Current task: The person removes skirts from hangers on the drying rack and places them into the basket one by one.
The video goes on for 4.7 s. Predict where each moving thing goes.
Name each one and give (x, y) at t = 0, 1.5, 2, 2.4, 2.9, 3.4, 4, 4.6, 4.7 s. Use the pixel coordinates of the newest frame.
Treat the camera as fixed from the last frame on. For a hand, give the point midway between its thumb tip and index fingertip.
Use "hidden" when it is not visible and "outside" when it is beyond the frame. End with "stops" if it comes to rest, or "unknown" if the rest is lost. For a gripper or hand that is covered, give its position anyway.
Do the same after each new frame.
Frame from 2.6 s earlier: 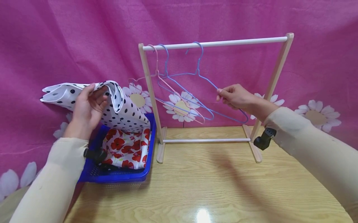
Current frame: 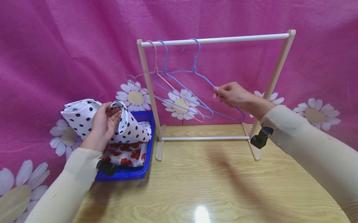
white polka dot skirt: (115, 123) hidden hidden hidden (125, 128) (124, 129) stops
blue wire hanger: (197, 88) (193, 88) (192, 88) (192, 88) (191, 88) stops
right hand: (215, 95) (210, 94) (209, 94) (209, 94) (209, 94) (208, 94) (207, 95) stops

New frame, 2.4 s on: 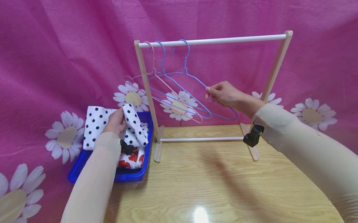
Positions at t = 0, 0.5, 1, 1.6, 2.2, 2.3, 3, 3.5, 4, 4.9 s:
blue wire hanger: (190, 89) (190, 89) (190, 89) (189, 90) (187, 90) (187, 90) (184, 90) stops
right hand: (207, 95) (207, 95) (207, 95) (206, 95) (203, 95) (203, 95) (201, 95) stops

